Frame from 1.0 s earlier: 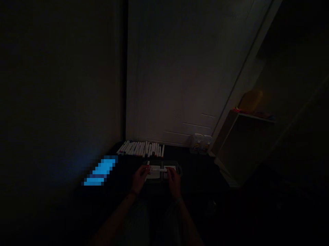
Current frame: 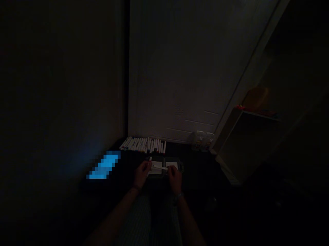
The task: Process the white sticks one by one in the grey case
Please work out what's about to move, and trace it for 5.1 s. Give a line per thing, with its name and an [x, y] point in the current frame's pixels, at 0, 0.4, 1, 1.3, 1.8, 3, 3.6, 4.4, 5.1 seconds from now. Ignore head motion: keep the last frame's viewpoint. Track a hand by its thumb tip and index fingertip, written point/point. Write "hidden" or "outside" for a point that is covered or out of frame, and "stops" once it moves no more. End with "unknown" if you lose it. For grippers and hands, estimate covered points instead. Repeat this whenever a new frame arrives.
left hand: [152, 164]/[152, 165] [152, 164]/[152, 166] [152, 164]/[152, 165] [151, 164]/[152, 165] [151, 163]/[151, 164] [151, 164]/[151, 164] [151, 163]/[152, 164] [150, 163]/[152, 163] [145, 166]/[147, 158]

